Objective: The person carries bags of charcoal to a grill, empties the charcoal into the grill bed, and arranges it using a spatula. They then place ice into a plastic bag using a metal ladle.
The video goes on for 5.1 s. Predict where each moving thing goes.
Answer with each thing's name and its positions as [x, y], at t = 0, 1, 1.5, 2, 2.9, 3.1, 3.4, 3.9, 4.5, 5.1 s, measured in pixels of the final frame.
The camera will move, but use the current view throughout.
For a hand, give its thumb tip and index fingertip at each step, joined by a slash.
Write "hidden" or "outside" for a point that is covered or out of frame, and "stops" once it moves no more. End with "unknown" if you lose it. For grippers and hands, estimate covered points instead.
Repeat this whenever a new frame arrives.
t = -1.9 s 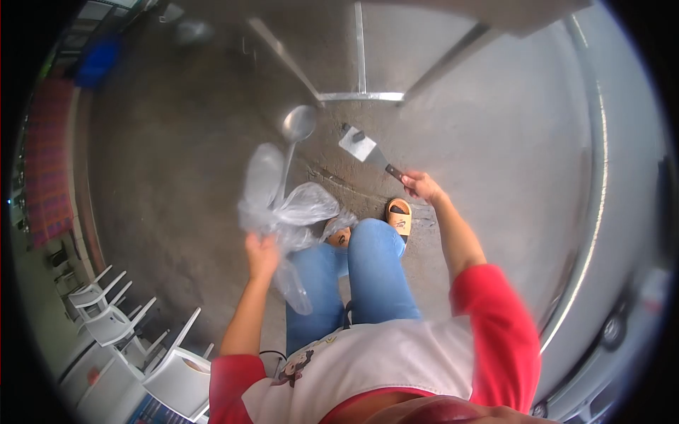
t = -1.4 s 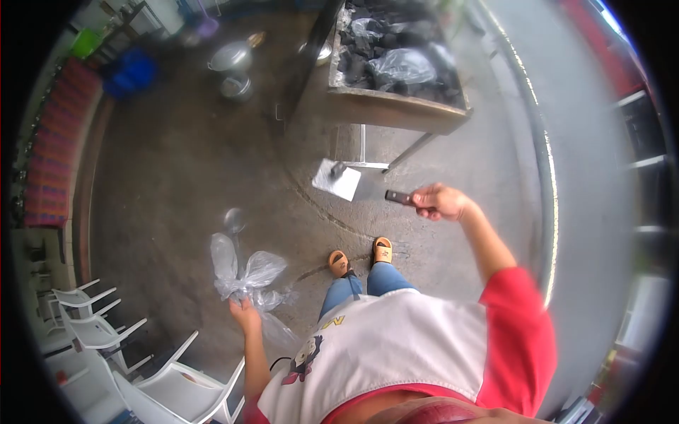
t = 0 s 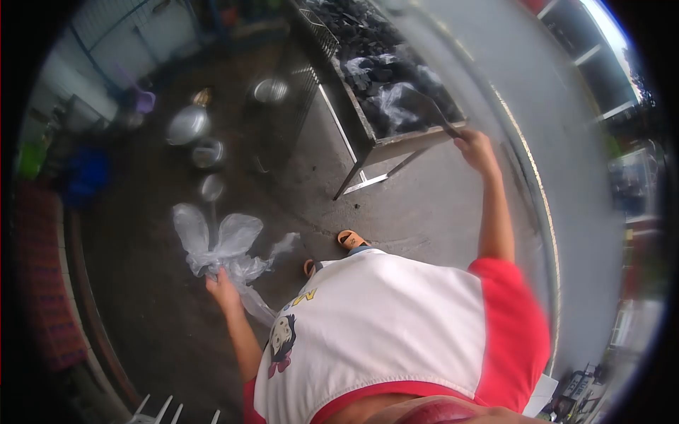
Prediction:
metal spatula with dark handle: [433, 108] outside [130, 116] [111, 119] [96, 114] [101, 115] [102, 115] hidden hidden hidden
long metal ladle: [212, 206] [141, 225] [98, 241] [86, 175] [97, 127] [100, 123] [95, 119] [96, 117] [124, 103] [139, 114]
bunch of clear plastic bags: [223, 252] [148, 246] [99, 249] [77, 183] [84, 130] [91, 124] [89, 119] [88, 117] [110, 103] [131, 111]
left hand: [221, 267]/[214, 259] [149, 252]/[147, 258] [101, 254]/[101, 258] [77, 189]/[79, 192] [81, 137]/[80, 138] [86, 131]/[86, 133] [86, 124]/[86, 125] [86, 121]/[85, 122] [107, 107]/[107, 108] [127, 115]/[127, 118]
right hand: [454, 139]/[457, 136] [296, 15]/[303, 15] [139, 115]/[139, 120] [117, 121]/[118, 125] [100, 114]/[100, 116] [104, 114]/[105, 116] [104, 112]/[106, 114] [92, 111]/[91, 115] [113, 97]/[114, 102] [138, 106]/[140, 109]

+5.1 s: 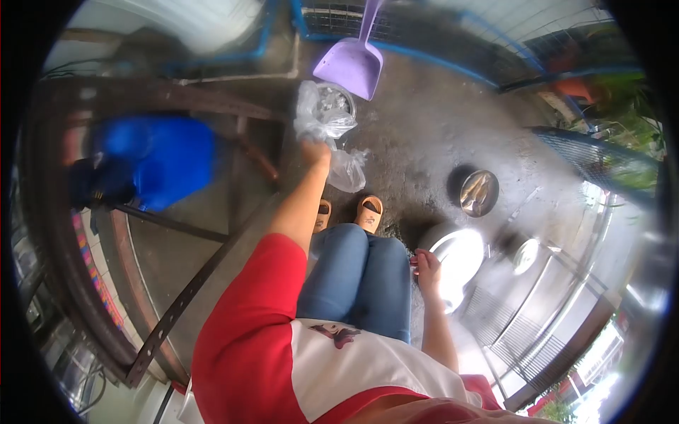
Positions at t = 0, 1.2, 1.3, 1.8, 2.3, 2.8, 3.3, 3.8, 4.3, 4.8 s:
long metal ladle: [331, 114] [336, 140] stops
bunch of clear plastic bags: [328, 127] [525, 191] [548, 240] outside outside outside [500, 422] [533, 341] [341, 252] [301, 180]
left hand: [316, 137]/[309, 136] [431, 185]/[436, 198] [472, 222]/[474, 227] outside/[458, 419] outside outside outside [438, 384]/[411, 340] [340, 280]/[332, 252] [293, 181]/[290, 176]
right hand: [420, 255]/[415, 253] [492, 234]/[510, 222] [519, 279]/[539, 277] outside outside outside outside [522, 379]/[546, 351] [350, 252]/[345, 243] [344, 177]/[352, 169]

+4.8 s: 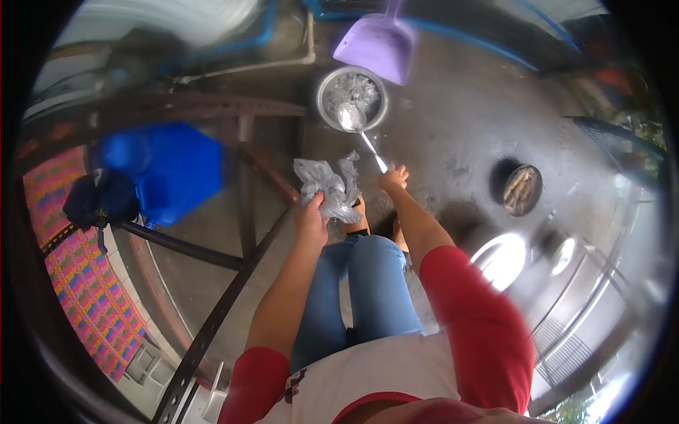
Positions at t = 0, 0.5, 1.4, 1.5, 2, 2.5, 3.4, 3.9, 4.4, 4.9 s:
long metal ladle: [364, 138] [383, 141] [368, 123] [365, 116] [377, 137] [370, 132] [227, 127] [241, 115] [234, 121] [258, 321]
bunch of clear plastic bags: [329, 188] [321, 93] [349, 100] stops
left hand: [319, 190]/[316, 183] [326, 105]/[310, 99] [343, 192]/[337, 187] [340, 212]/[336, 205] [302, 263]/[301, 258] [305, 280]/[306, 276] [301, 332]/[301, 326] [280, 336]/[281, 330] [284, 331]/[286, 324] [269, 352]/[268, 342]
right hand: [379, 177]/[388, 166] [404, 172]/[405, 170] [392, 142]/[389, 135] [382, 136]/[381, 131] [406, 170]/[403, 154] [391, 163]/[391, 161] [263, 182]/[296, 185] [270, 166]/[290, 170] [267, 192]/[277, 178] outside

